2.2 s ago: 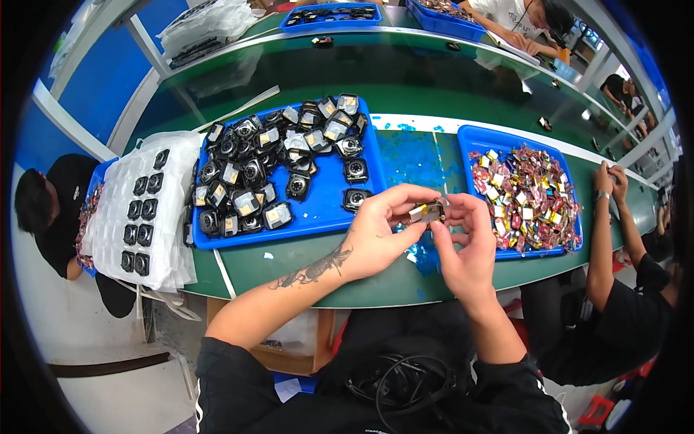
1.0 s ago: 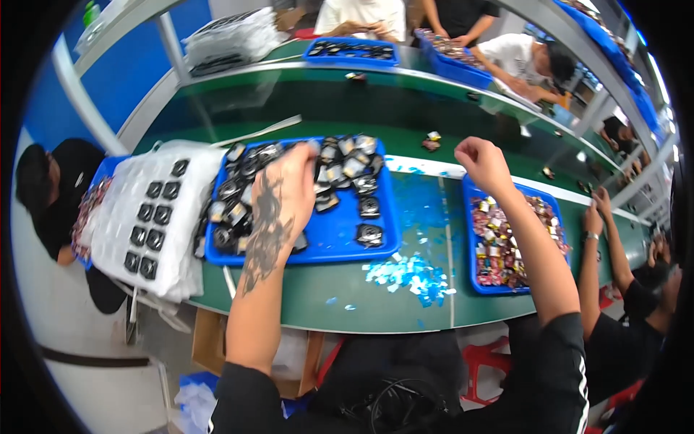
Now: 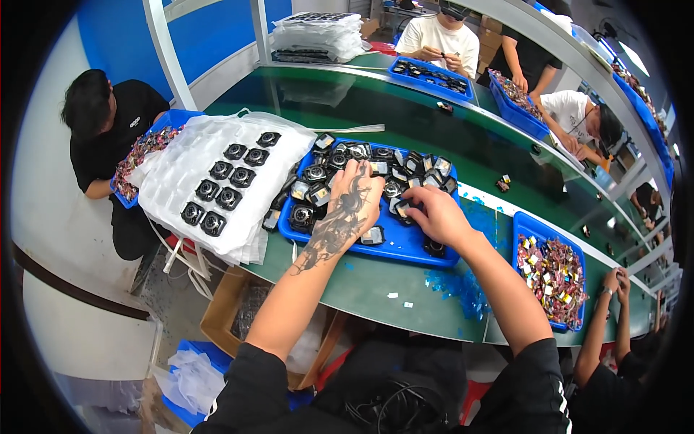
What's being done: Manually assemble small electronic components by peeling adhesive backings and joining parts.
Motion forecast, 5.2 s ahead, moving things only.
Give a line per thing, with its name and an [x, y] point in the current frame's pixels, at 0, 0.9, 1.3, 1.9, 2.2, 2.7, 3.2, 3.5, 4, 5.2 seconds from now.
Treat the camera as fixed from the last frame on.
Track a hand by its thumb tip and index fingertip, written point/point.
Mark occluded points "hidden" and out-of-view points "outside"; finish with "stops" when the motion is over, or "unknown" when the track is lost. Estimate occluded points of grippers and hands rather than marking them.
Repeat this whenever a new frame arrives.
black square watch cover: [363, 166] [432, 216] [440, 211] [451, 206] [488, 200] [463, 207] [459, 208] [474, 201] [461, 199] [458, 210]
black plastic watch frame: [403, 208] [446, 230] [440, 214] [448, 208] [452, 208] [450, 213] [449, 223] [443, 205] [444, 200] [456, 206]
left hand: [371, 200]/[377, 190] [425, 204]/[442, 224] [440, 195]/[445, 203] [437, 196]/[449, 192] [445, 202]/[450, 184] [443, 226]/[448, 198] [447, 215]/[455, 213] [435, 203]/[445, 202] [434, 197]/[447, 194] [450, 211]/[459, 198]
right hand: [410, 212]/[411, 198] [441, 216]/[446, 209] [461, 219]/[466, 203] [449, 218]/[458, 201] [486, 202]/[478, 198] [465, 205]/[455, 208] [462, 209]/[455, 207] [473, 208]/[474, 194] [459, 213]/[465, 189] [464, 211]/[470, 203]

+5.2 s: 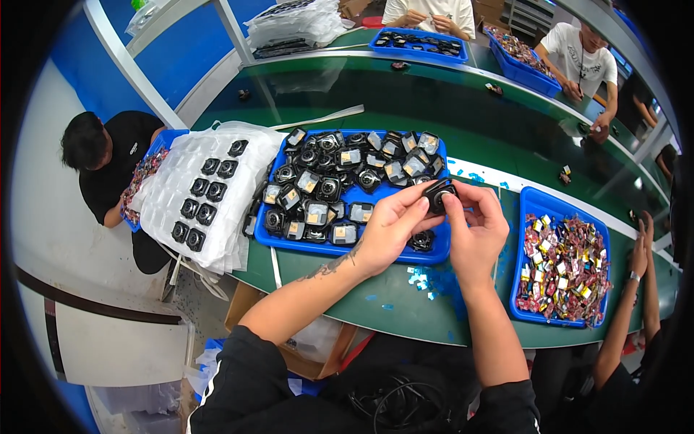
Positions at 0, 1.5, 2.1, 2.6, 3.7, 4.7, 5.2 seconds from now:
black square watch cover: [439, 196] [436, 243] [451, 250] [437, 230] [423, 213] [432, 231] [432, 231]
black plastic watch frame: [436, 192] [435, 244] [453, 252] [438, 231] [424, 214] [433, 229] [433, 229]
red circuit board with wired battery: hidden hidden hidden [551, 229] [453, 245] [458, 242] [460, 240]
left hand: [427, 200]/[441, 181] [444, 252]/[416, 237] [441, 240]/[448, 256] [445, 224]/[447, 220] [429, 208]/[434, 190] [449, 252]/[450, 243] [451, 251]/[454, 242]
right hand: [446, 197]/[454, 186] [437, 244]/[438, 231] [494, 224]/[489, 214] [553, 231]/[560, 224] [453, 247]/[463, 237] [465, 238]/[467, 234] [464, 240]/[471, 236]

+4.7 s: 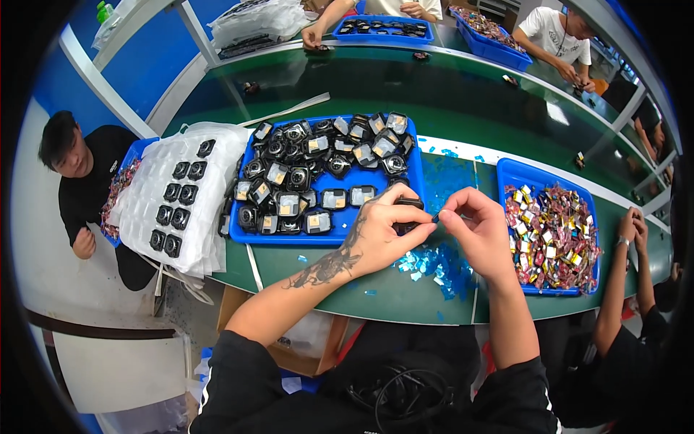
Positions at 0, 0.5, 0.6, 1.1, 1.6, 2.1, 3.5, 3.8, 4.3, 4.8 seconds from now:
black square watch cover: [408, 210] [406, 210] [407, 211] [403, 209] [413, 227] [426, 207] [446, 216] [434, 198] [435, 222] [436, 215]
black plastic watch frame: [409, 208] [407, 208] [408, 209] [404, 206] [413, 227] [427, 206] [446, 214] [435, 197] [436, 220] [436, 213]
red circuit board with wired battery: [436, 219] [436, 217] [436, 217] [431, 214] [434, 244] [427, 231] [440, 237] [437, 229] [445, 239] [444, 222]
left hand: [427, 230]/[428, 221] [430, 229]/[432, 220] [429, 229]/[430, 220] [427, 225]/[429, 216] [434, 233]/[446, 231] [421, 216]/[429, 189] [425, 220]/[438, 190] [418, 207]/[433, 196] [427, 243]/[435, 232] [433, 239]/[444, 220]
right hand: [443, 214]/[445, 210] [442, 216]/[449, 212] [445, 212]/[452, 208] [442, 228]/[448, 224] [449, 227]/[444, 218] [443, 225]/[443, 214] [443, 217]/[463, 215] [448, 231]/[447, 226] [455, 233]/[455, 232] [446, 231]/[461, 217]

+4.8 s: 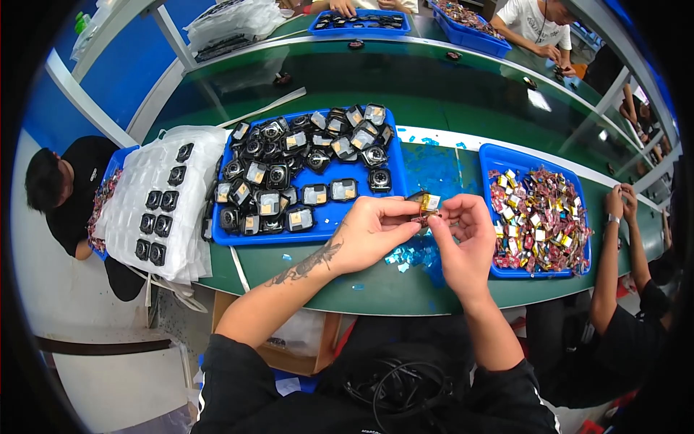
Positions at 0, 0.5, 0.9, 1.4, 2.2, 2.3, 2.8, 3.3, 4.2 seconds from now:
black square watch cover: [419, 204] [426, 216] [397, 206] [432, 114] [455, 117] stops
black plastic watch frame: [419, 202] [426, 215] [396, 205] [432, 115] [455, 118] stops
red circuit board with wired battery: [427, 210] [433, 218] [406, 207] [434, 108] [456, 114] stops
black square watch housing: [314, 195] [314, 195] [314, 195] [318, 199] [405, 193] [400, 194] [401, 200] [407, 212] [406, 193]
red circuit board with wired battery: hidden hidden hidden hidden [528, 172] [528, 170] [420, 240] [431, 232] [422, 228]
left hand: [419, 229]/[428, 209] [418, 228]/[429, 202] [414, 215]/[403, 164] [322, 201]/[317, 186] [400, 193]/[406, 168] [398, 193]/[403, 166] [418, 238]/[423, 223] [418, 238]/[418, 227] [403, 199]/[401, 158]
right hand: [432, 220]/[446, 205] [431, 218]/[448, 203] [427, 210]/[435, 177] [428, 121]/[444, 108] [528, 174]/[530, 168] [531, 167]/[533, 161] [431, 223]/[435, 214] [432, 216]/[432, 227] [420, 213]/[412, 197]

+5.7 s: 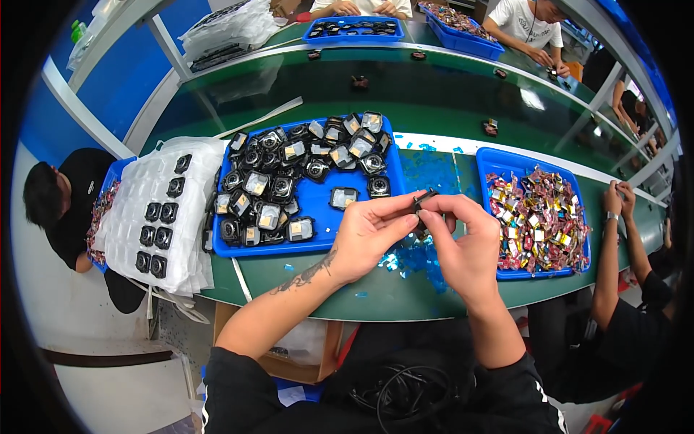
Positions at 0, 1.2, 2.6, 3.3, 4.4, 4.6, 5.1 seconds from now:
black square watch housing: [424, 201] [424, 222] [428, 226] [433, 124] [468, 125] stops
red circuit board with wired battery: [422, 226] [435, 242] [426, 232] [428, 120] [465, 121] stops
black square watch cover: [344, 199] [344, 199] [344, 199] [347, 204] [402, 209] [408, 212] [420, 208]
black plastic watch frame: [344, 200] [344, 200] [344, 200] [347, 206] [403, 209] [408, 212] [411, 200]
left hand: [413, 221]/[421, 192] [414, 237]/[432, 224] [421, 239]/[435, 207] [349, 200]/[344, 189] [391, 192]/[416, 196] [403, 204]/[415, 188] [405, 212]/[397, 166]
right hand: [426, 216]/[429, 209] [442, 237]/[443, 230] [435, 231]/[456, 214] [429, 126]/[447, 112] [425, 221]/[416, 203] [419, 227]/[418, 191] [422, 215]/[430, 195]

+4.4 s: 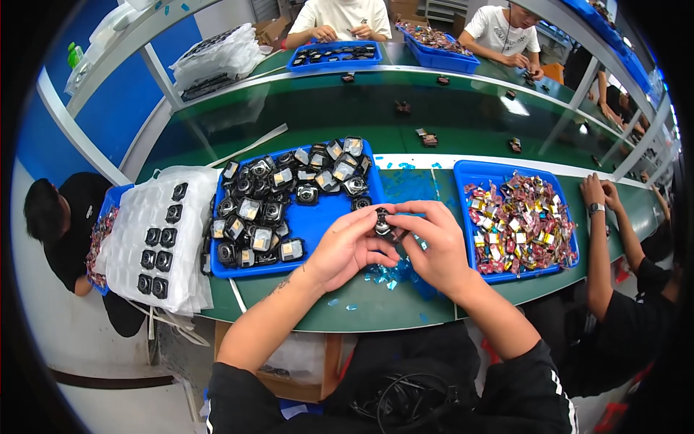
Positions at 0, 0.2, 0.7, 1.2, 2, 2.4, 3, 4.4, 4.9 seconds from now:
black square watch cover: [383, 224] [389, 226] [399, 221] [415, 220] [413, 234] [404, 237] [370, 243] [395, 228] [402, 254]
black plastic watch frame: [384, 224] [389, 226] [390, 215] [380, 208] [363, 230] [369, 240] [363, 235] [395, 224] [402, 255]
left hand: [373, 209]/[397, 212] [385, 220]/[396, 204] [387, 226]/[377, 185] [368, 205]/[378, 196] [382, 215]/[388, 214] [368, 201]/[393, 225] [342, 192]/[398, 225] [382, 218]/[401, 221] [396, 233]/[404, 252]
right hand: [407, 234]/[396, 218] [402, 239]/[398, 207] [404, 229]/[411, 210] [423, 232]/[424, 216] [417, 234]/[415, 213] [413, 241]/[413, 226] [382, 247]/[382, 229] [406, 229]/[407, 218] [411, 262]/[405, 239]

